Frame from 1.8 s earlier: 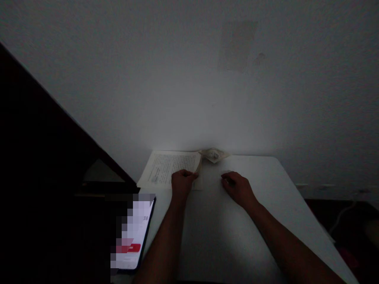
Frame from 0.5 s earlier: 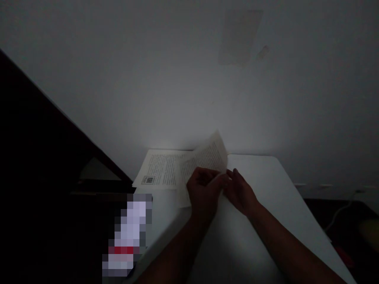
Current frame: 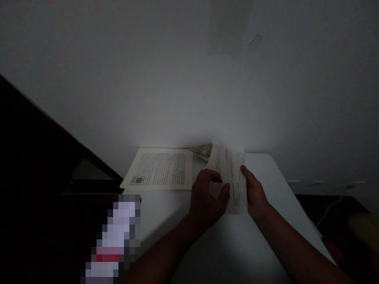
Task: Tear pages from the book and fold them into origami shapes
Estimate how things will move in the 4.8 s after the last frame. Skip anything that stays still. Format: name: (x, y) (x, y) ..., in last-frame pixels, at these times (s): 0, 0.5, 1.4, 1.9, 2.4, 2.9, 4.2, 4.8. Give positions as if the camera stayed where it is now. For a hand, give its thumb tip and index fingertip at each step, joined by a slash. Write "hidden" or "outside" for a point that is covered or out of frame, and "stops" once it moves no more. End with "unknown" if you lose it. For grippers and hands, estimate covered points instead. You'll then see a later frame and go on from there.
printed book page with a black-and-white photo: (228, 178) (225, 192) (226, 194) (225, 194) stops
left hand: (227, 186)/(221, 184) (211, 175)/(209, 177) (209, 176)/(203, 191) (207, 174)/(208, 179) (205, 174)/(207, 179) stops
right hand: (242, 167)/(224, 171) (230, 181)/(224, 176) (232, 180)/(232, 176) (231, 181)/(232, 177) stops

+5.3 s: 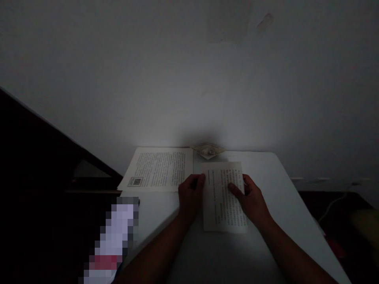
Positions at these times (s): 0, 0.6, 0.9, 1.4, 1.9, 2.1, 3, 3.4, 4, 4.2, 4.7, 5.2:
printed book page with a black-and-white photo: (224, 196) (225, 201) (225, 201) (223, 197) (218, 194) (218, 193) (217, 190) (216, 188) (219, 194) (221, 198) (220, 200) (221, 201)
left hand: (203, 175)/(206, 181) (206, 177)/(207, 184) (207, 178)/(208, 184) (203, 175)/(204, 181) (197, 171)/(199, 177) (197, 171)/(199, 177) (195, 170)/(197, 175) (194, 169)/(195, 175) (200, 173)/(202, 177) (204, 176)/(203, 180) stops
right hand: (231, 184)/(232, 178) (229, 190)/(231, 177) (228, 190)/(232, 178) (233, 188)/(236, 173) (237, 184)/(239, 170) (237, 184)/(238, 171) (234, 188)/(231, 182) (235, 190)/(231, 176) (240, 181)/(240, 176) (240, 180)/(240, 176) (238, 199)/(236, 199) (242, 204)/(238, 198)

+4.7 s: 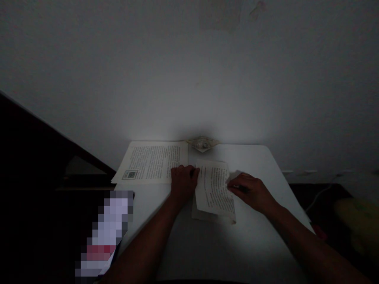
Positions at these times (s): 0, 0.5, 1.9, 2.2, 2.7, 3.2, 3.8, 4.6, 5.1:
left hand: (199, 169)/(196, 174) (199, 169)/(195, 174) (199, 170)/(195, 174) (199, 170)/(195, 175) (199, 170)/(195, 175) (199, 170)/(195, 175) (198, 170)/(194, 171) (226, 198)/(224, 186) (231, 204)/(225, 192)
right hand: (230, 189)/(228, 189) (233, 193)/(230, 188) (237, 220)/(228, 192) (237, 221)/(228, 194) (232, 211)/(229, 186) (232, 211)/(228, 173) (232, 214)/(227, 170) (232, 194)/(233, 166) (238, 182)/(234, 177)

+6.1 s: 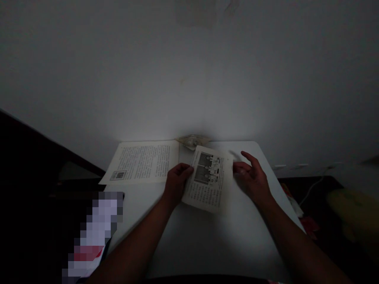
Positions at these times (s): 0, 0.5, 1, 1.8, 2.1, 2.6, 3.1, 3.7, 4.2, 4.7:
printed book page with a black-and-white photo: (208, 179) (217, 185) (217, 180) (219, 179) (219, 180) (218, 185) (216, 184) (216, 186) (218, 190) (219, 191)
left hand: (194, 168)/(191, 172) (205, 181)/(199, 181) (201, 176)/(198, 176) (201, 173)/(199, 177) (200, 176)/(198, 177) (197, 180)/(196, 166) (198, 180)/(198, 169) (197, 181)/(198, 174) (200, 186)/(202, 174) (199, 173)/(199, 170)
right hand: (238, 170)/(242, 152) (235, 172)/(242, 154) (233, 177)/(233, 178) (235, 175)/(233, 176) (233, 175)/(233, 176) (231, 177)/(234, 171) (214, 194)/(210, 183) (205, 207)/(200, 200) (209, 201)/(204, 196) (207, 203)/(203, 200)

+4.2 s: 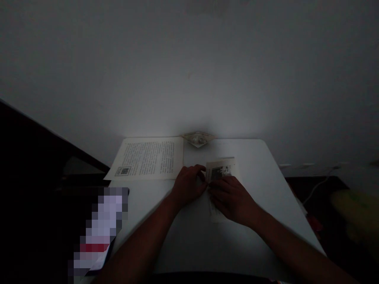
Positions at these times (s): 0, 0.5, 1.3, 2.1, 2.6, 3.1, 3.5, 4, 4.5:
left hand: (205, 184)/(206, 172) (204, 171)/(203, 168) (202, 167)/(204, 168) (202, 173)/(203, 168) (203, 174)/(203, 167) (208, 182)/(211, 172) (205, 184)/(209, 170) (212, 194)/(209, 170) (220, 212)/(209, 169)
right hand: (214, 199)/(208, 194) (213, 201)/(208, 198) (209, 187)/(206, 188) (206, 195)/(205, 195) (209, 218)/(208, 196) (205, 210)/(210, 169) (215, 197)/(221, 161) (229, 172)/(237, 157) (229, 172)/(232, 159)

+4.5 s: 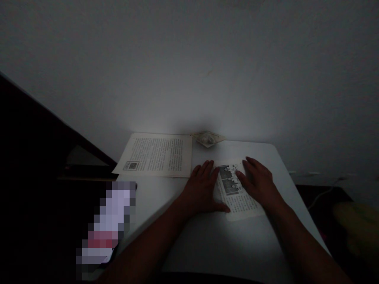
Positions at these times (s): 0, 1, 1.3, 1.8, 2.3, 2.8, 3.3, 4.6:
printed book page with a black-and-white photo: (239, 189) (239, 186) (237, 183) (235, 168) (230, 185) (222, 205) stops
left hand: (230, 214)/(219, 170) (224, 201)/(222, 174) (219, 184)/(221, 175) (222, 178)/(214, 158) (219, 173)/(221, 172) (222, 178)/(224, 183) (224, 180)/(220, 188) (223, 176)/(218, 181)
right hand: (239, 174)/(242, 161) (244, 169)/(242, 160) (238, 176)/(236, 163) (240, 176)/(242, 173) (253, 174)/(242, 163) (247, 183)/(242, 185) (244, 182)/(247, 190) (240, 184)/(243, 186)

